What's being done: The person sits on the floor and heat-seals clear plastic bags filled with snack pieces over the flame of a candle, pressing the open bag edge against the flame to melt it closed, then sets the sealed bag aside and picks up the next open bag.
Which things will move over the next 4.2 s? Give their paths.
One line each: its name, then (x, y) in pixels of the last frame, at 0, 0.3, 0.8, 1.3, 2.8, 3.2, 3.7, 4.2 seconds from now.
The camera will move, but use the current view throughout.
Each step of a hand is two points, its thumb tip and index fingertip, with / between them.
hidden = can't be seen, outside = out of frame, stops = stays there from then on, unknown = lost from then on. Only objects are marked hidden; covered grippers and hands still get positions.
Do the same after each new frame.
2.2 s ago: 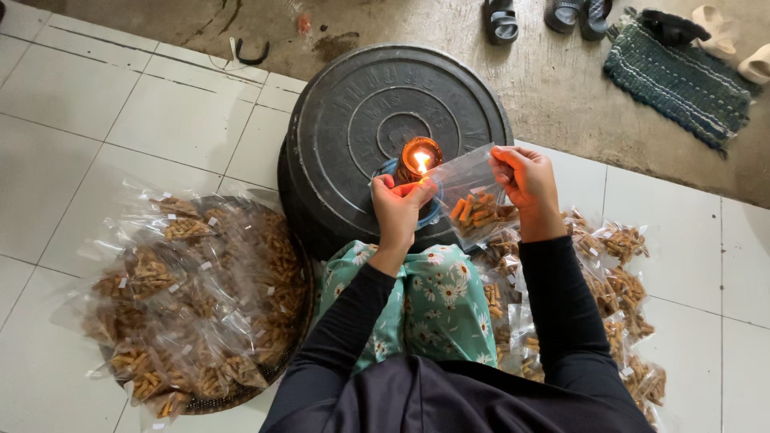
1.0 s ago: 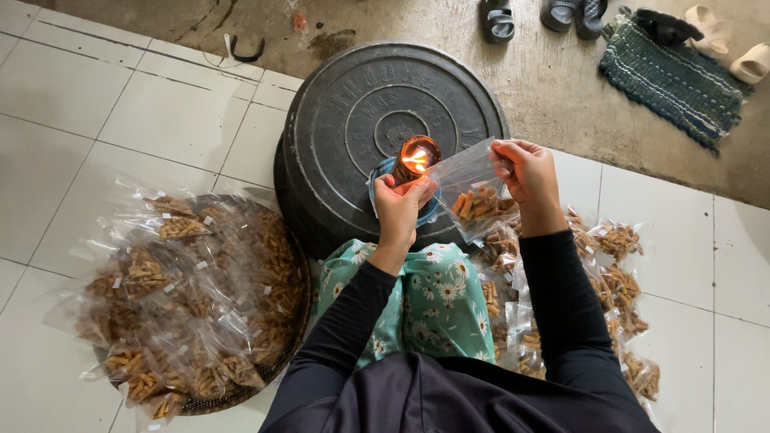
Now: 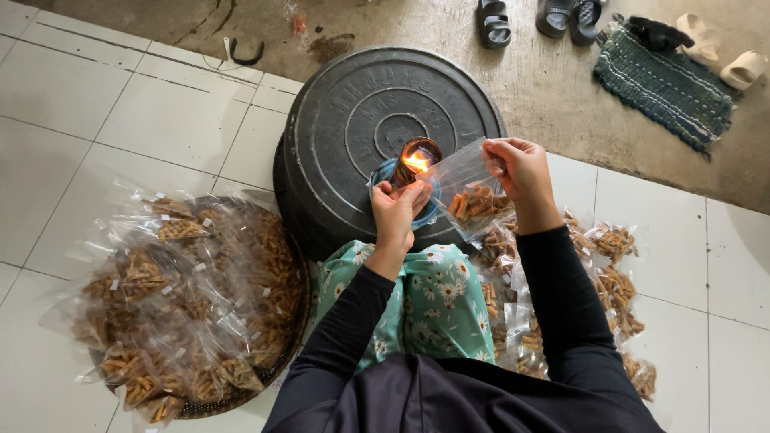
clear plastic bag of snack sticks: (469, 192) (466, 193) (459, 194) (446, 199) (407, 213) (429, 204) (448, 200) (460, 199)
left hand: (418, 183)/(394, 185) (416, 187)/(392, 188) (409, 190)/(386, 193) (398, 198)/(376, 201) (359, 197)/(335, 192) (380, 184)/(358, 177) (402, 177)/(378, 170) (416, 178)/(390, 171)
right hand: (491, 141)/(488, 145) (487, 140)/(485, 145) (477, 144)/(475, 148) (463, 150)/(461, 154) (433, 174)/(429, 172) (456, 161)/(453, 161) (476, 156)/(475, 157) (491, 159)/(489, 158)

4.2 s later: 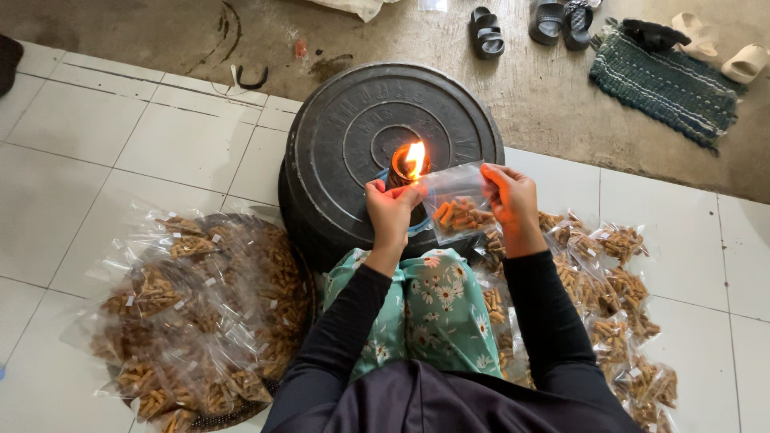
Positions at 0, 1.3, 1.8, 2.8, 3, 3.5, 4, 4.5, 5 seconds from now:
clear plastic bag of snack sticks: (460, 204) (529, 266) (582, 274) (418, 296) (418, 301) (452, 295) (551, 280) hidden hidden
left hand: (415, 186)/(389, 181) (388, 278)/(395, 272) (314, 282)/(300, 270) (413, 341)/(396, 307) (408, 335)/(391, 322) (413, 333)/(409, 339) (259, 303)/(229, 305) (173, 267)/(132, 263) (172, 229)/(165, 223)
right hand: (487, 164)/(486, 163) (590, 279)/(587, 263) (628, 277)/(623, 274) (429, 333)/(423, 305) (430, 334)/(427, 319) (499, 305)/(508, 310) unknown

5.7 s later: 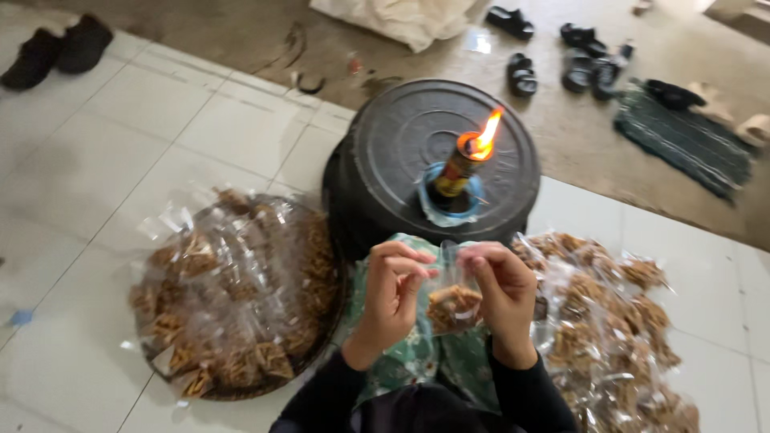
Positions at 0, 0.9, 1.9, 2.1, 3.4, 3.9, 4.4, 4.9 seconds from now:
clear plastic bag of snack sticks: (452, 295) (463, 288) (459, 297) (457, 301) (463, 299) (467, 308) (474, 298) (469, 296)
left hand: (423, 274)/(422, 267) (442, 284)/(444, 255) (446, 292)/(442, 287) (444, 299)/(441, 294) (450, 307)/(449, 290) (441, 305)/(439, 301) (447, 297)/(455, 286) (450, 301)/(451, 297)
right hand: (473, 255)/(466, 252) (483, 285)/(484, 265) (459, 299)/(455, 283) (456, 303)/(455, 295) (457, 304)/(459, 293) (467, 309)/(470, 301) (484, 296)/(491, 295) (472, 305)/(472, 281)

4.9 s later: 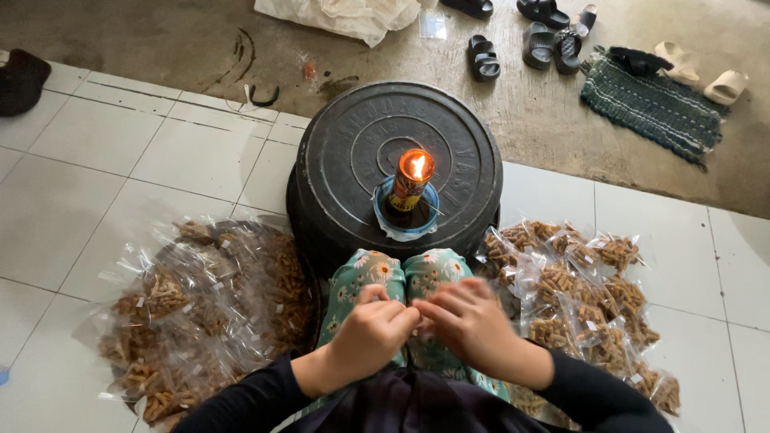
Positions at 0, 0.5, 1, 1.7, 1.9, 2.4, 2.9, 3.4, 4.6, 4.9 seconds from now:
clear plastic bag of snack sticks: (421, 326) (423, 322) (430, 277) (426, 241) (427, 240) (428, 238) (430, 237) (427, 235) (434, 226) (437, 223)
left hand: (411, 323)/(411, 320) (389, 327)/(394, 327) (421, 251)/(420, 247) (411, 206)/(414, 213) (410, 205)/(414, 212) (409, 204)/(414, 213) (412, 202)/(417, 212) (405, 205)/(410, 213) (405, 202)/(407, 210) (405, 199)/(408, 207)
right hand: (432, 326)/(430, 302) (450, 313)/(455, 309) (442, 242)/(431, 244) (432, 198)/(428, 204) (434, 195)/(430, 203) (433, 193)/(429, 202) (437, 193)/(434, 200) (439, 191)/(438, 197) (455, 182)/(452, 187) (458, 178)/(456, 184)

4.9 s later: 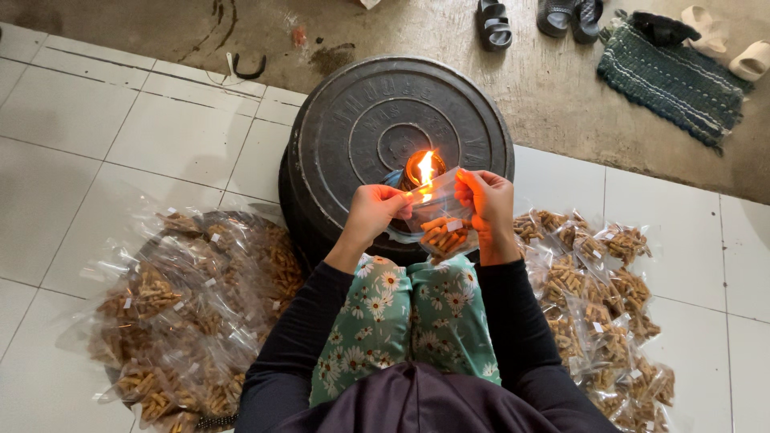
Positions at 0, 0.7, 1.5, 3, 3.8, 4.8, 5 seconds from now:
clear plastic bag of snack sticks: (442, 219) (448, 213) (454, 206) (466, 204) (464, 203) (445, 207) (441, 208)
left hand: (408, 194)/(410, 201) (407, 194)/(409, 198) (410, 190)/(413, 197) (420, 193)/(422, 202) (414, 194)/(417, 200) (395, 206)/(399, 209) (391, 210)/(394, 213)
right hand: (465, 171)/(463, 176) (473, 164)/(471, 170) (479, 159)/(477, 167) (491, 157)/(490, 163) (485, 155)/(484, 162) (457, 157)/(456, 165) (452, 160)/(451, 167)

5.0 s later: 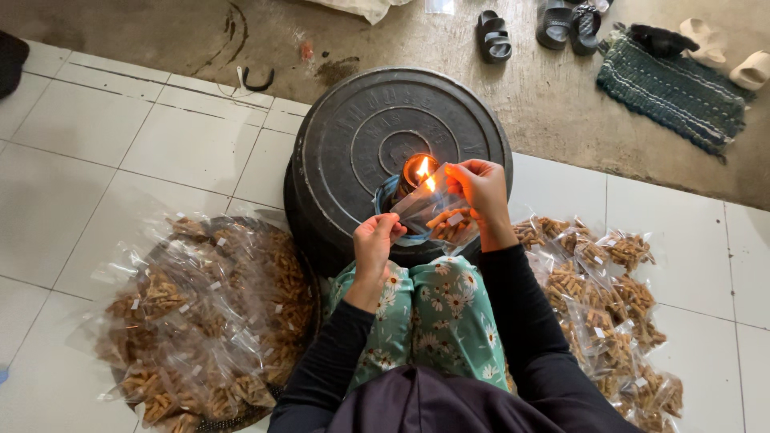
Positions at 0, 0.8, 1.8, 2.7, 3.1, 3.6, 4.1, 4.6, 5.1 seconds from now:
clear plastic bag of snack sticks: (442, 213) (435, 219) (468, 199) (427, 299) (422, 353) (417, 361) (606, 325) hidden hidden
left hand: (392, 215)/(396, 218) (386, 227)/(391, 228) (423, 192)/(427, 198) (401, 281)/(408, 277) (421, 328)/(419, 316) (400, 349)/(415, 327) (396, 328)/(402, 307) (380, 303)/(374, 281) (382, 303)/(381, 294)
right hand: (451, 165)/(450, 173) (442, 176)/(439, 182) (487, 155)/(486, 162) (466, 279)/(463, 260) (438, 326)/(436, 312) (445, 349)/(436, 334) (647, 343)/(643, 327) (467, 239)/(480, 216) (445, 216)/(443, 206)

